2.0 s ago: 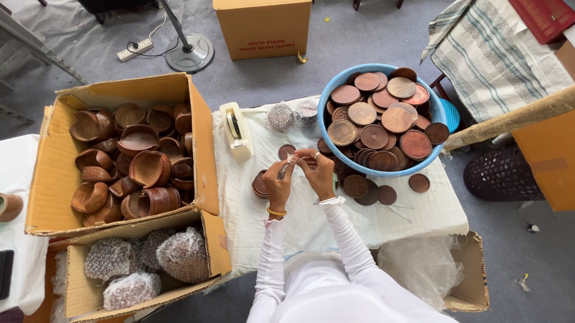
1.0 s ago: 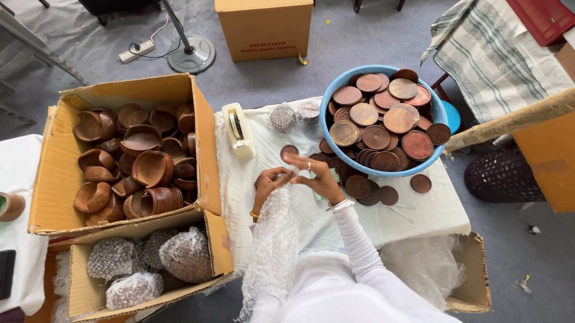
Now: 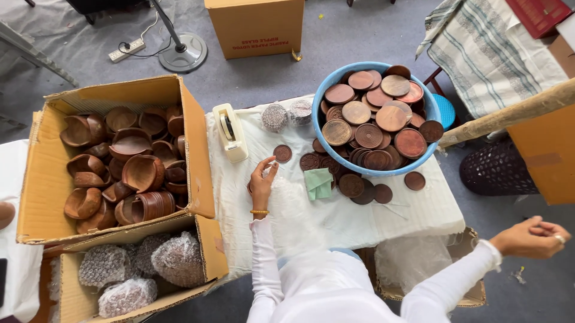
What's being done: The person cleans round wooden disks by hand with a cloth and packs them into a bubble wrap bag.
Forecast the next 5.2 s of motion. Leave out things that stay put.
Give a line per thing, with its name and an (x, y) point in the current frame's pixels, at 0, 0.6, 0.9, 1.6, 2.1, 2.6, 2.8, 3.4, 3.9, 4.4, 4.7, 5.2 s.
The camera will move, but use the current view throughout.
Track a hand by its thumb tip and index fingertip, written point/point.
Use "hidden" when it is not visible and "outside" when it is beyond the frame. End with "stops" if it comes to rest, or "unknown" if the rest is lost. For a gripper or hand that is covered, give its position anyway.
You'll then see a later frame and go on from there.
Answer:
clear bubble wrap bag: (292, 220) (298, 204) (288, 198) (290, 200) (300, 196) (302, 205) (300, 197) (292, 199) (290, 197) (289, 194) (289, 193) (296, 200)
left hand: (278, 164)/(274, 158) (273, 149)/(263, 145) (250, 155)/(262, 142) (275, 167)/(274, 162) (290, 165)/(275, 157) (292, 177)/(297, 169) (281, 165)/(285, 160) (268, 170)/(266, 165) (266, 171)/(260, 166) (280, 171)/(264, 160) (284, 175)/(265, 163) (278, 165)/(271, 161)
right hand: (531, 221)/(549, 223) (333, 167)/(337, 151) (279, 175)/(281, 156) (296, 177)/(284, 151) (299, 149)/(297, 148) (299, 156)/(300, 144) (303, 156)/(299, 147) (303, 158)/(319, 160) (309, 167)/(305, 150) (302, 152)/(302, 149) (311, 148)/(311, 142) (295, 160)/(293, 151)

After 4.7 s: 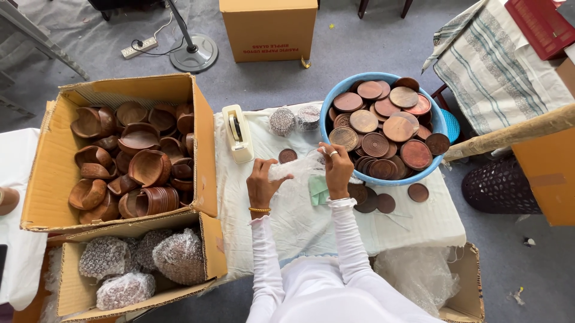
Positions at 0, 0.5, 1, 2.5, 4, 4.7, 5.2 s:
clear bubble wrap bag: (296, 193) (304, 200) (303, 199) (306, 201) (302, 205) (305, 206) (297, 213)
left hand: (293, 175)/(274, 162) (287, 164)/(281, 160) (282, 160)/(277, 160) (260, 158)/(265, 168) (289, 166)/(287, 173) (286, 164)/(285, 171) (283, 164)/(281, 172)
right hand: (321, 149)/(321, 143) (305, 160)/(304, 151) (303, 171)/(308, 165) (360, 158)/(357, 157) (453, 180)/(460, 178) (490, 193)/(501, 183) (420, 160)/(423, 154)

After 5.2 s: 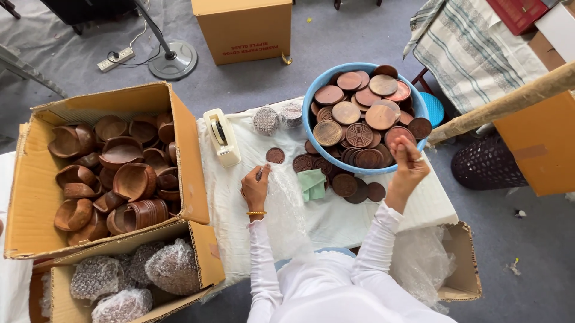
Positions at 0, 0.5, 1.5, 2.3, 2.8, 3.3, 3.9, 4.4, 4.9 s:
clear bubble wrap bag: (287, 211) (292, 203) (299, 198) (301, 203) (297, 201) (349, 197) (307, 198) (312, 188) (313, 187)
left hand: (268, 164)/(268, 172) (270, 163)/(264, 167) (275, 179)/(271, 180) (248, 173)/(242, 178) (241, 171)/(234, 177) (284, 162)/(281, 160) (279, 163)/(283, 152) (275, 166)/(272, 168) (294, 171)/(271, 159)
right hand: (401, 145)/(404, 138) (297, 175)/(303, 145) (321, 138)/(320, 146) (347, 135)/(343, 143) (344, 135)/(341, 144) (316, 144)/(317, 154) (297, 172)/(299, 157) (306, 151)/(312, 153) (305, 151)/(309, 154)

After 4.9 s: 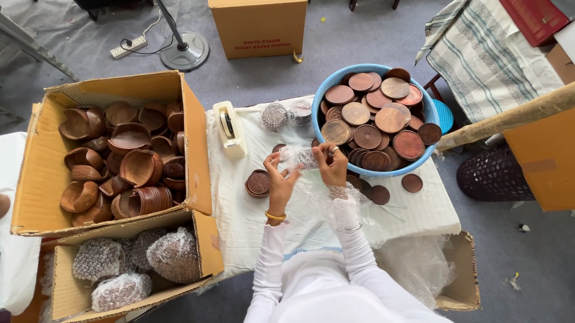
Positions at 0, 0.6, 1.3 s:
clear bubble wrap bag: (319, 184) (315, 188) (303, 193)
left hand: (301, 167)/(279, 154) (304, 176)/(296, 152) (280, 160)/(287, 160)
right hand: (314, 147)/(318, 151) (312, 149)/(315, 152) (295, 166)/(298, 157)

